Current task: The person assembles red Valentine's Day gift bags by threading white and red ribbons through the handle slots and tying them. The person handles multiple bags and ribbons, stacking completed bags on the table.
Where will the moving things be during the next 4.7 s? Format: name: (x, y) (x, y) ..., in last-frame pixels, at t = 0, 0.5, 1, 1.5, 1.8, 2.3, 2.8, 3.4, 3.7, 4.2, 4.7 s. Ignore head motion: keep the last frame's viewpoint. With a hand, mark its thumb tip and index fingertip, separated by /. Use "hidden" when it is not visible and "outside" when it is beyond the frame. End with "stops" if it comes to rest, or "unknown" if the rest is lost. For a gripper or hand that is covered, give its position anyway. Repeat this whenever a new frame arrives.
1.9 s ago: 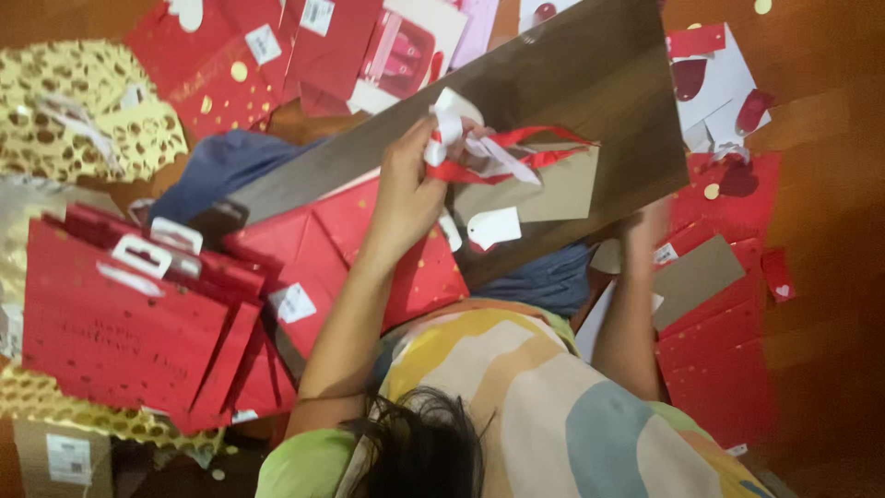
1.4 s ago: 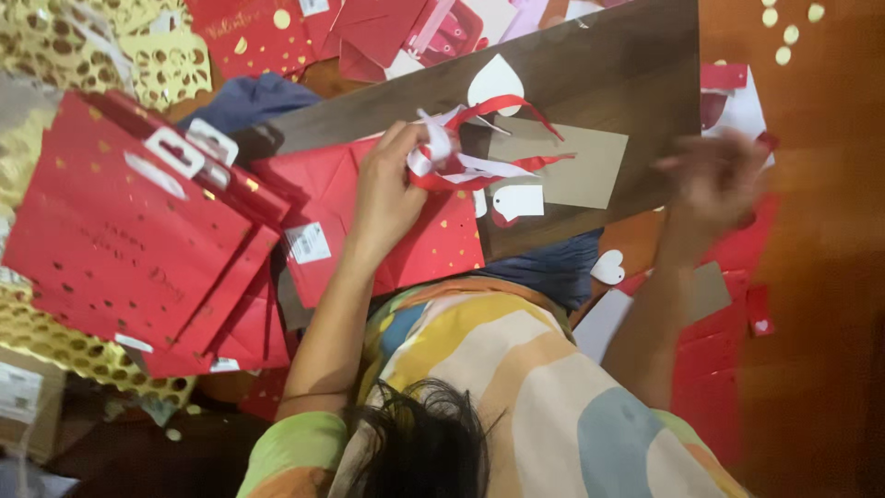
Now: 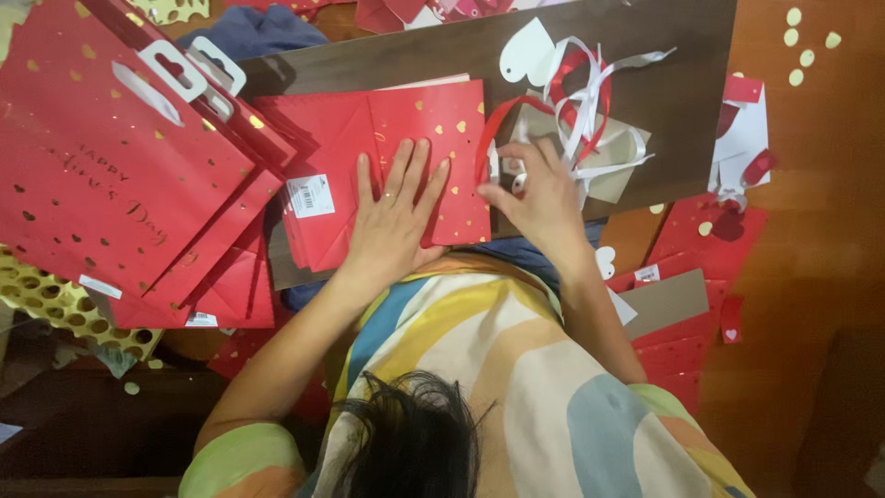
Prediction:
red Valentine's gift bag: (373, 169) (389, 124) (390, 105) (385, 110) (377, 104) (379, 99) (389, 94) stops
white ribbon: hidden hidden hidden (515, 95) (536, 95) (545, 82) (528, 117) (505, 135) (504, 137) (512, 140) (526, 135)
left hand: (444, 256)/(444, 159) (458, 218)/(462, 112) (540, 227)/(544, 160) (487, 134)/(486, 119) (495, 129)/(460, 101) (490, 139)/(463, 93) (456, 126)/(458, 108) (455, 130)/(458, 111) (458, 133)/(460, 113) (464, 132)/(469, 113) (469, 132)/(471, 108)
right hand: (497, 184)/(509, 160) (600, 147)/(609, 139) (677, 138)/(730, 86) (521, 93)/(516, 81) (545, 99)/(547, 93) (524, 69)/(519, 65) (503, 111)/(510, 101) (488, 131)/(485, 121) (487, 134)/(484, 127) (494, 130)/(496, 121) (509, 121)/(511, 112)

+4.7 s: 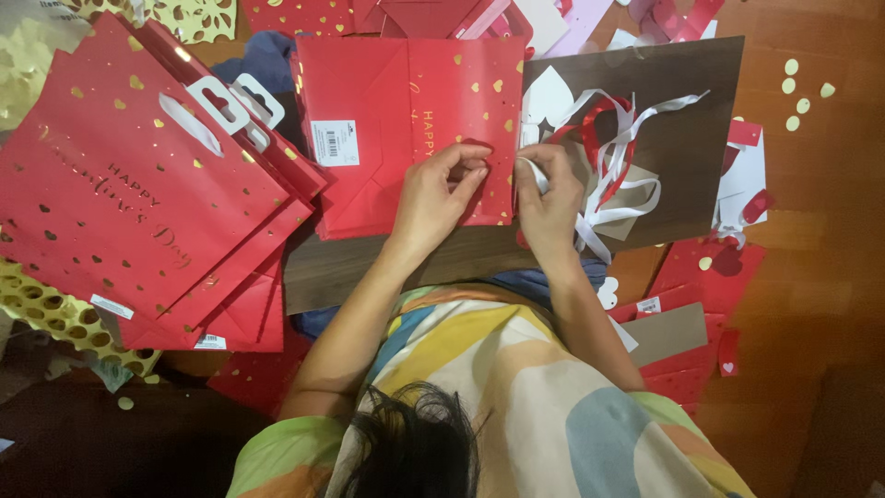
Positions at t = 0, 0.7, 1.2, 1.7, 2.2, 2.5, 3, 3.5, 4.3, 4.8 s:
white ribbon: (536, 174) (526, 173) (522, 175) (524, 179) (524, 175) (524, 178) (525, 181) (499, 153) (458, 140) (465, 163)
left hand: (485, 170)/(488, 148) (481, 190)/(476, 142) (478, 186)/(476, 144) (478, 186)/(477, 145) (476, 187)/(477, 146) (478, 186)/(479, 148) (481, 171)/(486, 153) (476, 153)/(475, 150) (424, 63)/(425, 56) (482, 112)/(488, 98)
right hand: (521, 161)/(524, 154) (506, 171)/(506, 151) (498, 171)/(501, 159) (499, 168)/(499, 159) (508, 164)/(509, 157) (499, 171)/(504, 161) (504, 172)/(506, 165) (512, 161)/(544, 117) (511, 178)/(492, 165) (519, 126)/(522, 100)

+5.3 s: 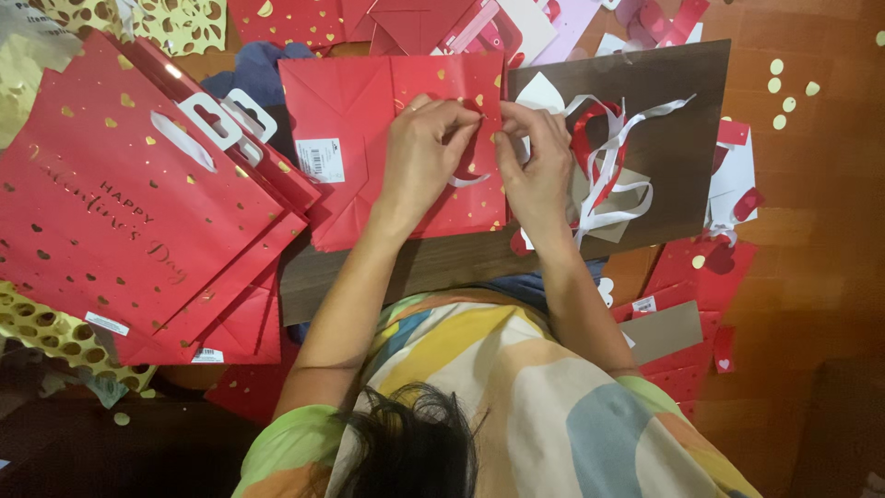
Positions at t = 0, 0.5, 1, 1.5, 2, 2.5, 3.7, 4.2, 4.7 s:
red Valentine's gift bag: (398, 149) (394, 150) (403, 149) (400, 148) (403, 148) (402, 147) (407, 145) (403, 146) (414, 128)
white ribbon: (467, 180) (472, 179) (455, 156) (449, 142) (441, 136) (462, 138) (556, 83) (525, 138) (503, 137)
left hand: (474, 127)/(473, 123) (472, 125)/(469, 120) (464, 102)/(473, 75) (451, 120)/(471, 73) (432, 116)/(464, 70) (460, 135)/(469, 86) (528, 163)/(489, 94) (483, 165)/(472, 92) (483, 177)/(487, 92)
right hand: (498, 139)/(502, 107) (502, 130)/(492, 107) (509, 119)/(501, 107) (506, 119)/(499, 107) (505, 118)/(498, 109) (505, 119)/(498, 109) (617, 98)/(612, 93) (612, 134)/(584, 134) (495, 188)/(487, 167)

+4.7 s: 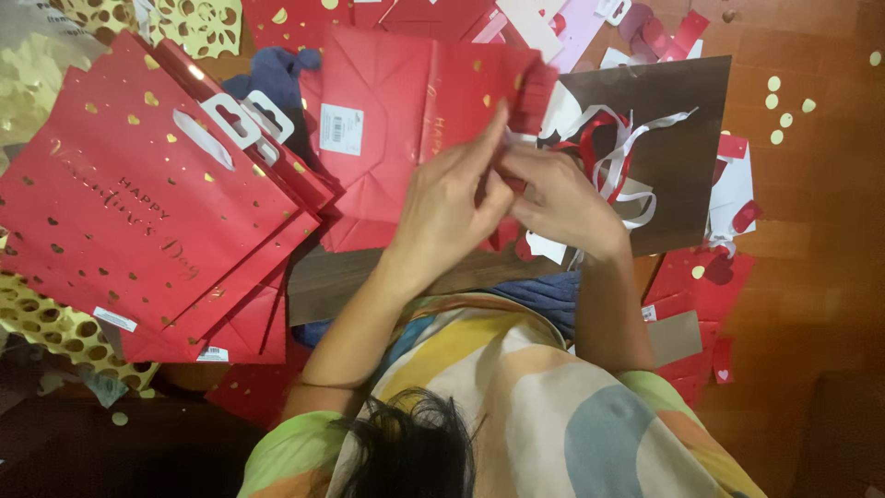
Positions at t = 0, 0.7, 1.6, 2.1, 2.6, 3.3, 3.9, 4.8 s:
red Valentine's gift bag: (426, 131) (441, 163) (439, 118) (447, 115) (442, 112) (435, 113) (439, 113) (448, 111)
white ribbon: (514, 141) (520, 200) hidden hidden hidden hidden hidden hidden
white ribbon: hidden hidden hidden (685, 121) (651, 115) (553, 152) (545, 156) (504, 130)
left hand: (493, 180)/(499, 97) (499, 206)/(524, 153) (572, 140)/(550, 84) (526, 133)/(520, 112) (519, 131)/(513, 116) (501, 137)/(509, 119) (499, 135)/(510, 124) (470, 106)/(470, 105)
right hand: (505, 191)/(498, 170) (532, 166)/(527, 128) (541, 179)/(545, 160) (676, 137)/(676, 123) (665, 105)/(668, 112) (526, 150)/(528, 135) (527, 155)/(530, 145) (532, 155)/(533, 139)

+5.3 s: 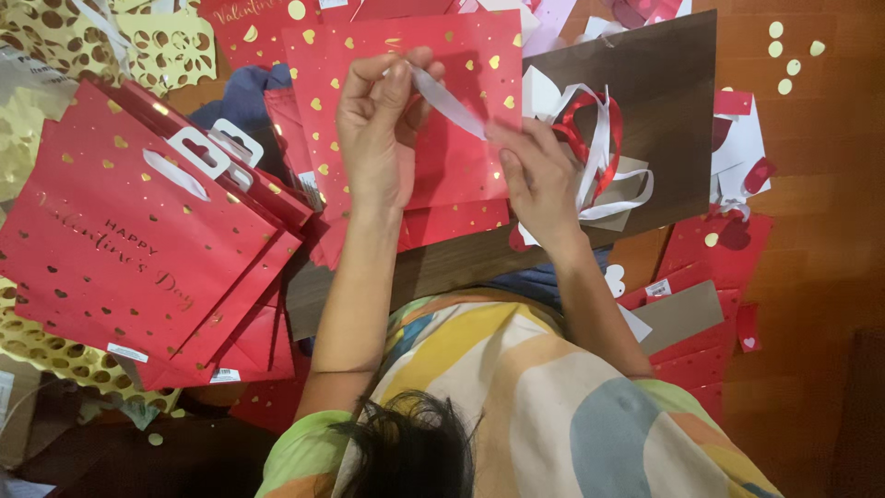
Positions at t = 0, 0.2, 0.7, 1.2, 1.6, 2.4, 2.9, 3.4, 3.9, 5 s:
red Valentine's gift bag: (411, 118) (407, 115) (410, 117) (406, 123) (401, 128) (411, 140) (408, 135) (405, 142) (415, 106) (496, 48)
white ribbon: (449, 104) (458, 127) (458, 155) (471, 183) (476, 182) (469, 144) (540, 79) (495, 138) (488, 138) (597, 76)
left hand: (396, 71)/(399, 63) (421, 74)/(417, 76) (459, 70)/(466, 67) (485, 100)/(484, 98) (470, 106)/(465, 103) (464, 87)/(472, 90) (501, 121)/(477, 91) (491, 143)/(480, 83) (486, 174)/(484, 71) (479, 140)/(493, 97)
right hand: (507, 154)/(496, 127) (512, 167)/(487, 156) (520, 157)/(508, 130) (510, 138)/(515, 84) (505, 146)/(496, 101) (521, 106)/(514, 97) (615, 63)/(605, 59) (515, 160)/(508, 162) (499, 184)/(492, 171) (584, 130)/(596, 83)

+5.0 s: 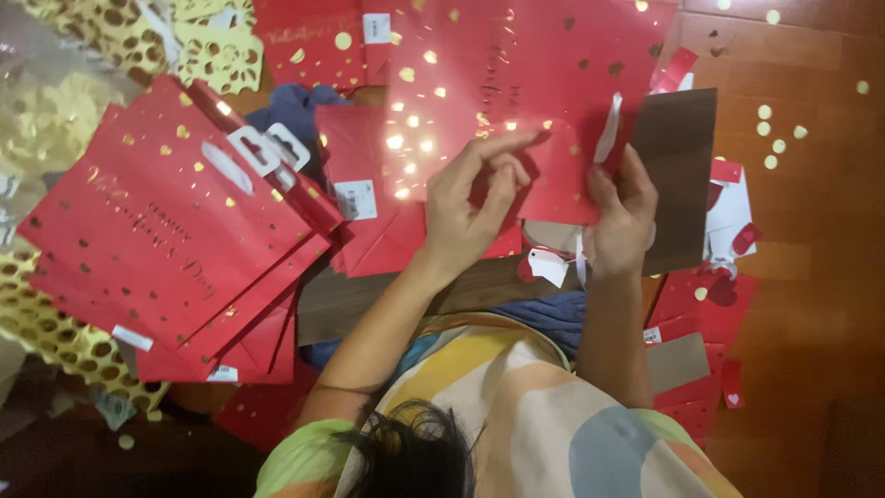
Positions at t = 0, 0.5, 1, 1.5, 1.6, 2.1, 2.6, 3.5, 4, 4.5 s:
red Valentine's gift bag: (519, 97) (369, 107) (194, 214) stops
red Valentine's gift bag: (380, 208) (380, 208) (380, 208) (380, 208) (423, 185) (430, 180) (429, 167) (422, 166) stops
white ribbon: (608, 129) (482, 125) (270, 164) stops
red ribbon: hidden hidden hidden hidden hidden (596, 165) (556, 182) (579, 140) stops
left hand: (508, 170)/(525, 135) (456, 215)/(466, 202) (335, 196)/(331, 179) (518, 191)/(510, 181) (532, 192)/(513, 163) (523, 210)/(508, 151) (507, 182)/(495, 153) (489, 180)/(484, 160) (481, 180)/(480, 164) (487, 183)/(494, 165)
right hand: (595, 174)/(607, 135) (469, 171)/(490, 106) (358, 185)/(335, 138) (543, 203)/(537, 186) (562, 202)/(560, 184) (598, 181)/(599, 165) (571, 174)/(570, 166) (599, 163)/(618, 134) (517, 180)/(512, 166) (508, 187)/(511, 185)

